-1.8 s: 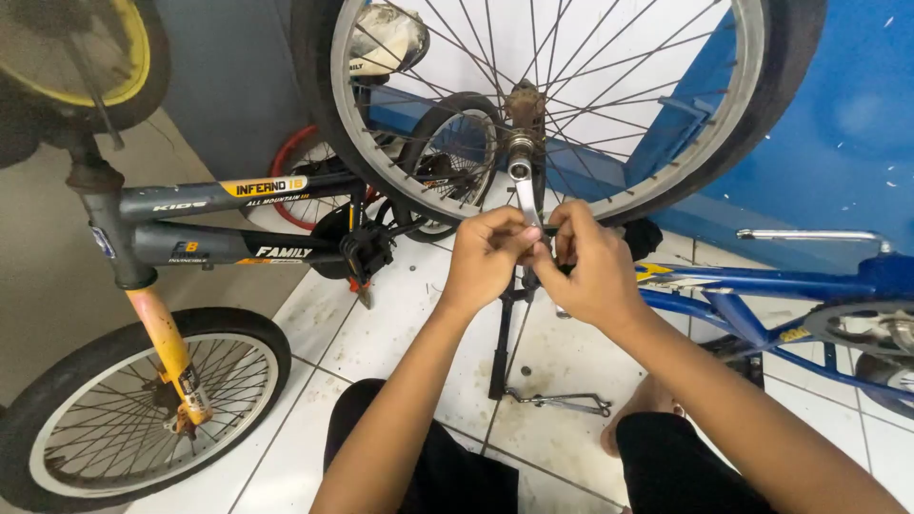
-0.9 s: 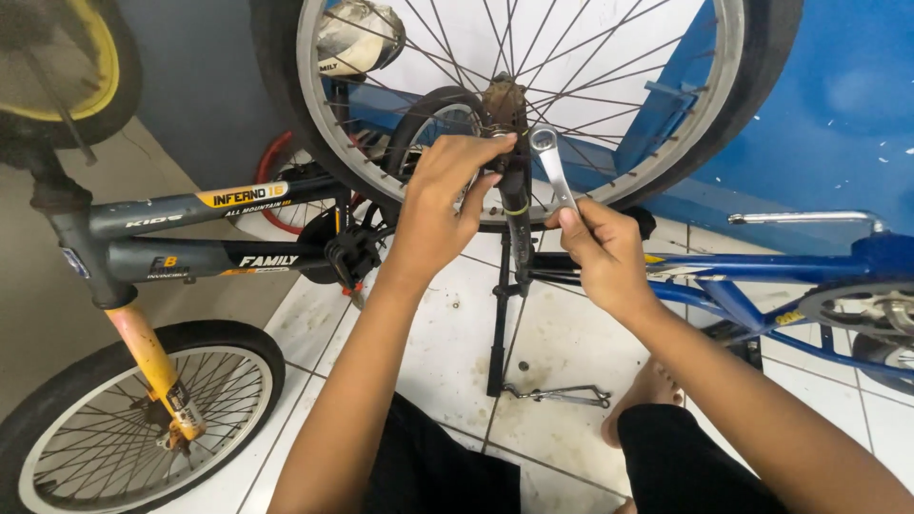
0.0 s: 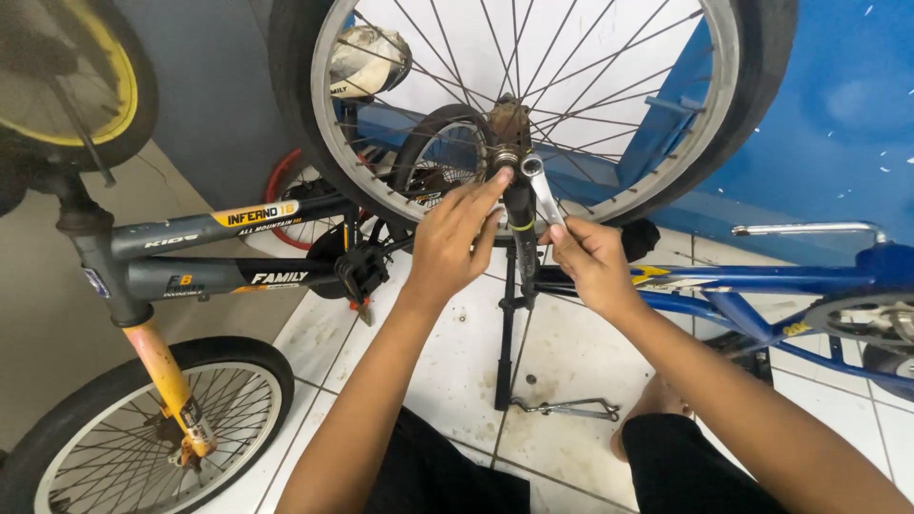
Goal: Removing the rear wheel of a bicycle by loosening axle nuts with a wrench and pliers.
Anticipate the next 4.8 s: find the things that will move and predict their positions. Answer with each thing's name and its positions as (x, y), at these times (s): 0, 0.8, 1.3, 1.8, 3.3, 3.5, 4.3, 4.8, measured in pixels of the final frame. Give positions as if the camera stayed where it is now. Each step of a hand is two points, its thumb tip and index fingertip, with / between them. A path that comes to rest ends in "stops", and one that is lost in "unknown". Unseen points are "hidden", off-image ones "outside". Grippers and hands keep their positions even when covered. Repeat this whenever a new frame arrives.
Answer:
left hand: (498, 207)/(512, 175) (491, 254)/(493, 200) (496, 258)/(487, 194) (514, 247)/(491, 173) (506, 260)/(469, 199) (520, 246)/(490, 176) (508, 256)/(486, 197) (521, 252)/(510, 190)

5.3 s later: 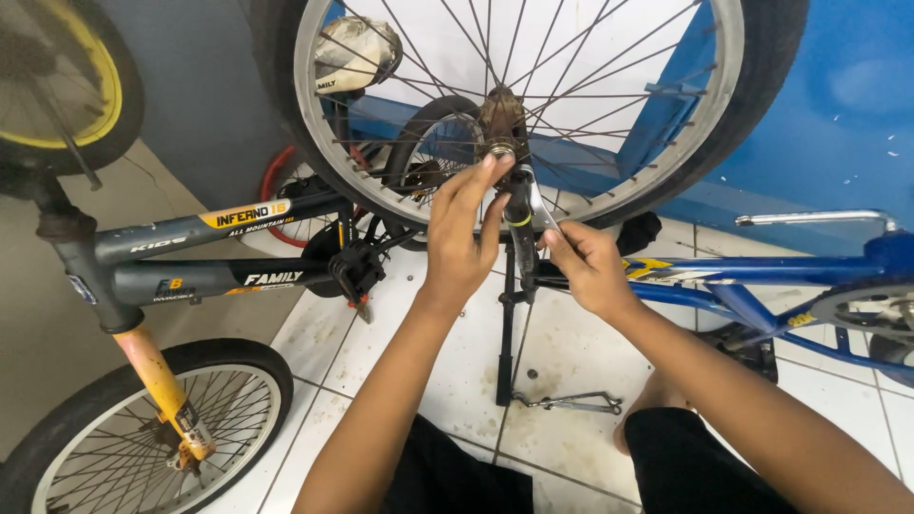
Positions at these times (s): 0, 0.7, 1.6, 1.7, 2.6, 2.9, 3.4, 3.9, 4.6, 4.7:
left hand: (510, 196)/(498, 155) (510, 191)/(502, 171) (516, 187)/(507, 163) (521, 191)/(508, 147) (491, 183)/(513, 179) (509, 189)/(526, 172) (515, 187)/(510, 166) (504, 184)/(512, 172) (491, 186)/(518, 179) (497, 184)/(512, 174)
right hand: (547, 228)/(540, 253) (546, 230)/(540, 255) (547, 230)/(540, 255) (547, 230)/(540, 256) (560, 231)/(546, 248) (566, 231)/(550, 246) (564, 235)/(546, 250) (562, 235)/(547, 251) stops

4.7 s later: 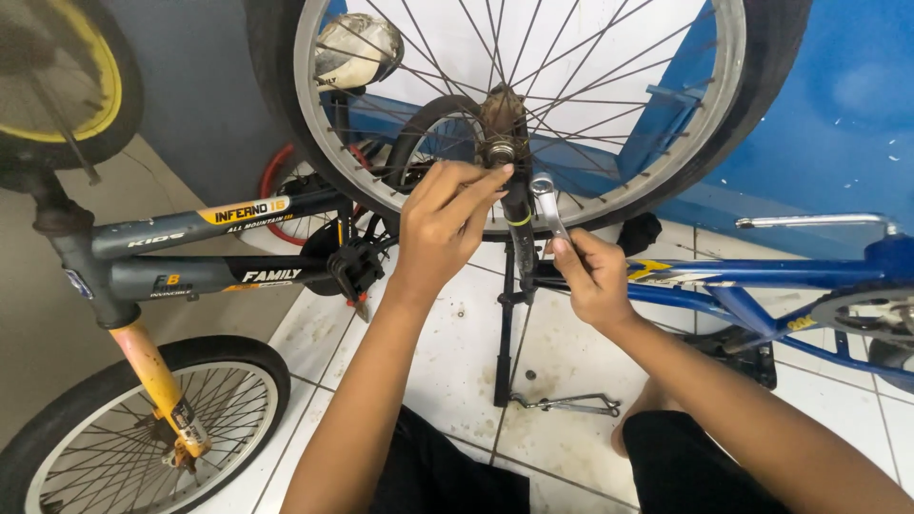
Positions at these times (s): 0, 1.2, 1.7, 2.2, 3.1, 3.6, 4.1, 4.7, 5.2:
left hand: (498, 182)/(513, 172) (512, 181)/(507, 177) (523, 183)/(520, 182) (502, 184)/(511, 175) (498, 184)/(513, 181) (510, 191)/(516, 188) (499, 165)/(494, 138) (491, 171)/(509, 161) (502, 165)/(503, 168)

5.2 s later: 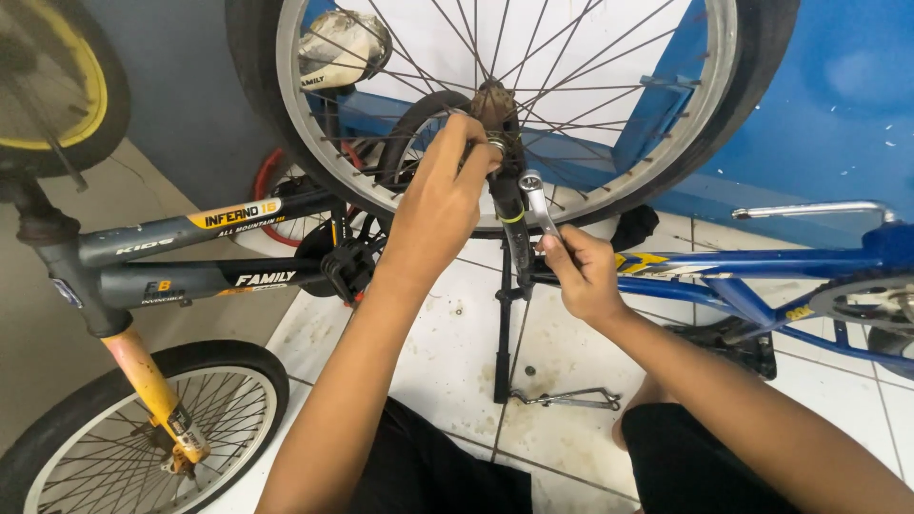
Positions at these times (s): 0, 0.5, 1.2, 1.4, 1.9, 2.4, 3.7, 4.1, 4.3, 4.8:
silver offset ring wrench: (551, 234) (559, 211) (572, 197) (569, 197) (566, 199) (553, 191) (537, 201) (543, 216) (547, 204) (546, 197)
rusty axle nut: (490, 153) (494, 154) (482, 168) (481, 169) (480, 169) (478, 167) (434, 177) hidden hidden hidden
left hand: (491, 162)/(493, 166) (491, 157)/(492, 167) (478, 178)/(475, 163) (475, 173)/(476, 162) (470, 174)/(473, 160) (471, 174)/(474, 159) (414, 167)/(438, 176) (461, 180)/(453, 172) (468, 175)/(458, 170) (464, 177)/(464, 175)
right hand: (547, 234)/(535, 254) (554, 209)/(547, 232) (576, 202)/(553, 186) (573, 201)/(555, 183) (575, 209)/(550, 179) (521, 192)/(521, 159) (511, 192)/(523, 160) (506, 202)/(522, 177) (528, 182)/(524, 169) (539, 175)/(533, 171)

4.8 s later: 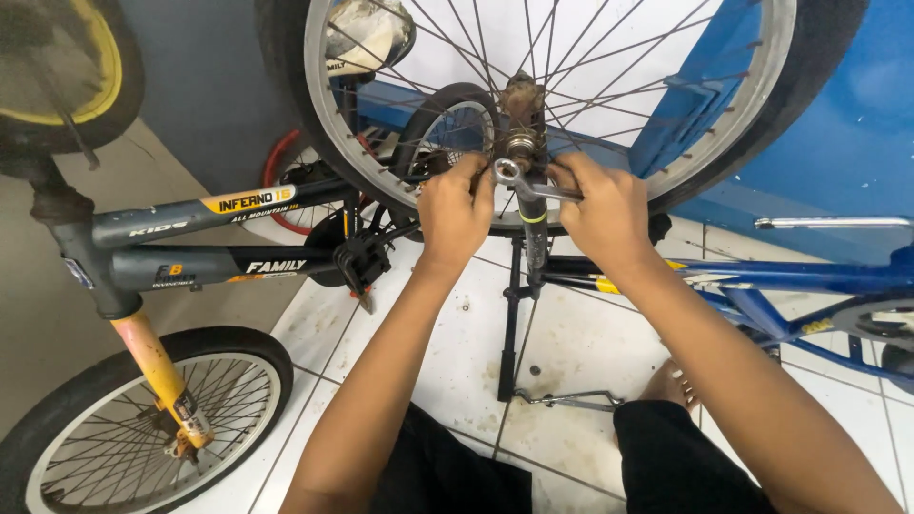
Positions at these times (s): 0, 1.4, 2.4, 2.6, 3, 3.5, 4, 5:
silver offset ring wrench: (571, 196) (546, 194) (537, 192) (535, 189) (539, 190) (603, 177) (625, 183) (619, 185)
left hand: (488, 172)/(488, 170) (528, 177)/(494, 178) (531, 189)/(486, 178) (530, 178)/(477, 169) (526, 182)/(483, 168) (565, 199)/(496, 176) (560, 186)/(516, 178) (556, 187)/(528, 191)
right hand: (566, 173)/(559, 169) (521, 168)/(531, 153) (517, 176)/(526, 154) (512, 172)/(525, 149) (514, 175)/(530, 151) (549, 190)/(578, 152) (588, 167)/(576, 160) (581, 164)/(553, 148)

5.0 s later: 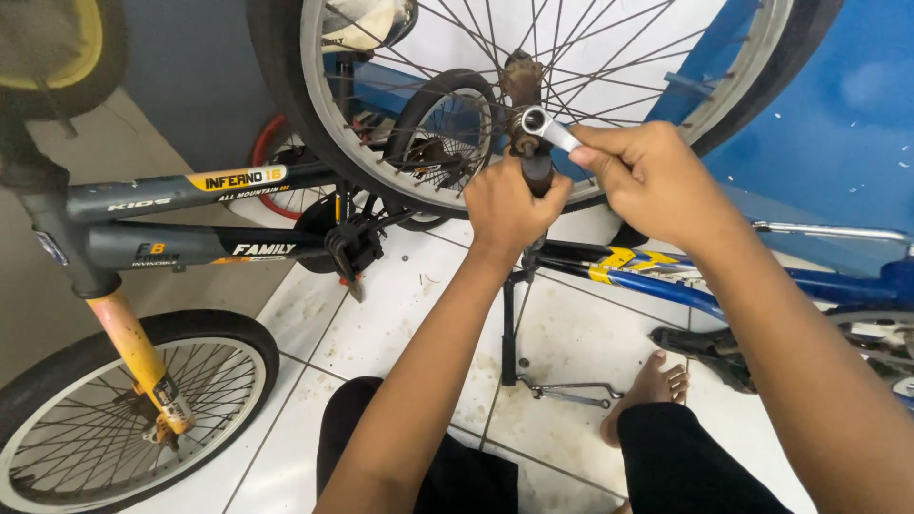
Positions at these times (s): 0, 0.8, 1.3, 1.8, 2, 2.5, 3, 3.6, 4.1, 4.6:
silver offset ring wrench: (623, 174) (600, 177) (585, 154) (597, 155) (593, 173) (534, 247) (517, 332) (500, 370) (492, 371) (488, 375)
left hand: (557, 175)/(528, 179) (561, 174)/(530, 181) (533, 166)/(529, 184) (561, 198)/(531, 153) (484, 210)/(508, 174) (468, 262)/(476, 233) (501, 334)/(503, 323) (499, 346)/(499, 348) (491, 341)/(491, 346) (486, 343)/(485, 349)
right hand: (585, 152)/(558, 134) (571, 140)/(557, 192) (525, 159)/(554, 134) (542, 160)/(573, 137) (566, 157)/(574, 163) (511, 246)/(528, 258) (505, 331)/(513, 339) (491, 369)/(489, 362) (533, 362)/(527, 339) (528, 365)/(523, 354)

